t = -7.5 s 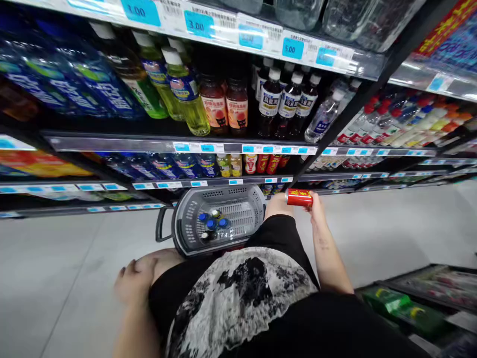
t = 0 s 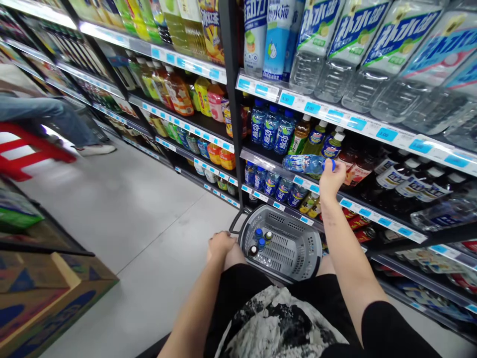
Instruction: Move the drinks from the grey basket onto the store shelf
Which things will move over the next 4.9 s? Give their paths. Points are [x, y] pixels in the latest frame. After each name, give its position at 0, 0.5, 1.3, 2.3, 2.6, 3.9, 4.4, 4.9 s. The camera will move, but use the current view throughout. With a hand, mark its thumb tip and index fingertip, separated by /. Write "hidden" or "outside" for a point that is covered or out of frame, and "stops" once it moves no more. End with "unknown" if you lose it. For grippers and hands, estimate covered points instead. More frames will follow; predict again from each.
blue Mizone drink bottle: [308, 164] [293, 147] [287, 142] [273, 138] [260, 132] [252, 127] stops
left hand: [234, 237]/[230, 236] [231, 237]/[227, 236] [226, 238]/[223, 238] [226, 239]/[224, 238] [225, 240]/[223, 239] [228, 239]/[224, 239] stops
right hand: [329, 158]/[329, 164] [299, 130]/[305, 135] [283, 127]/[297, 128] [268, 154]/[277, 153] [256, 151]/[264, 150] [266, 250]/[264, 244] [287, 267]/[289, 270] [281, 269]/[284, 267]

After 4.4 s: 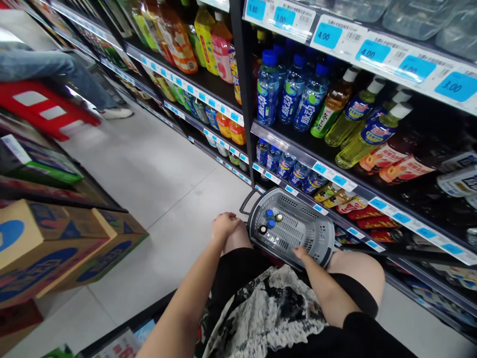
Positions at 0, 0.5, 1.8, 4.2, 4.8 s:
blue Mizone drink bottle: [271, 228] [271, 228] [278, 238] [324, 127] [317, 118]
left hand: [238, 219]/[235, 217] [237, 218]/[236, 217] [236, 214]/[236, 213] [226, 223]/[224, 219] [227, 222]/[225, 219]
right hand: [292, 250]/[294, 253] [286, 250]/[289, 247] [283, 249]/[284, 241] [339, 94]/[346, 108] [311, 115]/[331, 97]

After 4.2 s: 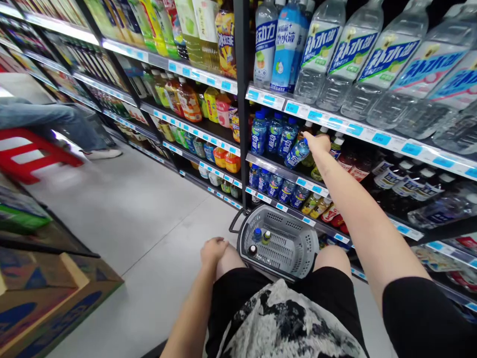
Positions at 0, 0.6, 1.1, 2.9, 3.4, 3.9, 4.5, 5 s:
blue Mizone drink bottle: [298, 152] [293, 147] [282, 143] [269, 136] stops
blue Mizone drink bottle: [258, 239] [258, 239] [258, 239] [258, 239] [258, 239] [258, 239] [267, 235] [265, 239]
left hand: [226, 242]/[223, 240] [227, 241]/[224, 241] [228, 241]/[226, 241] [241, 235]/[238, 235] [241, 235]/[238, 235] [239, 235]/[236, 236] [237, 233]/[236, 233] [233, 231]/[234, 231]
right hand: [303, 133]/[309, 141] [289, 146]/[299, 135] [278, 158]/[285, 156] unknown

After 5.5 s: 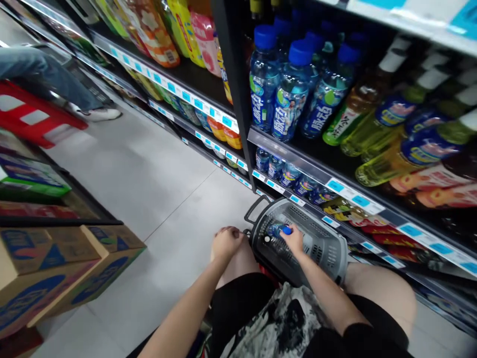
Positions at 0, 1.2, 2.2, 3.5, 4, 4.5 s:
blue Mizone drink bottle: [279, 232] [327, 239] [340, 127] hidden [314, 114] [312, 113]
left hand: [239, 234]/[239, 233] [245, 237]/[244, 234] [247, 235]/[245, 233] stops
right hand: [281, 231]/[286, 230] [375, 271]/[369, 270] [339, 95]/[366, 90] unknown

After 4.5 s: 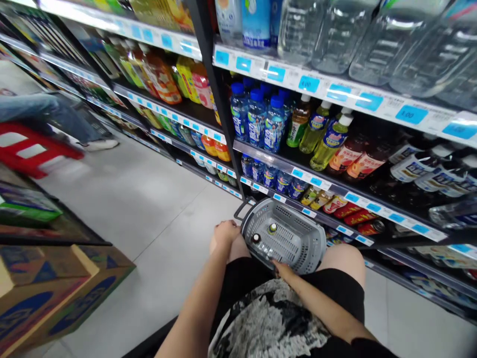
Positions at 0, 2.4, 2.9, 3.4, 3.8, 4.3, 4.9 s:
green-label tea bottle with white cap: [256, 240] [258, 234] [267, 242] [278, 252] [289, 262] [306, 258] [322, 276]
left hand: [237, 227]/[235, 226] [231, 224]/[231, 225] [233, 222]/[234, 223] [233, 223]/[232, 225] [232, 227]/[231, 228] [229, 231]/[229, 231] [233, 241]/[229, 234]
right hand: [273, 271]/[270, 264] [257, 242]/[257, 233] unknown

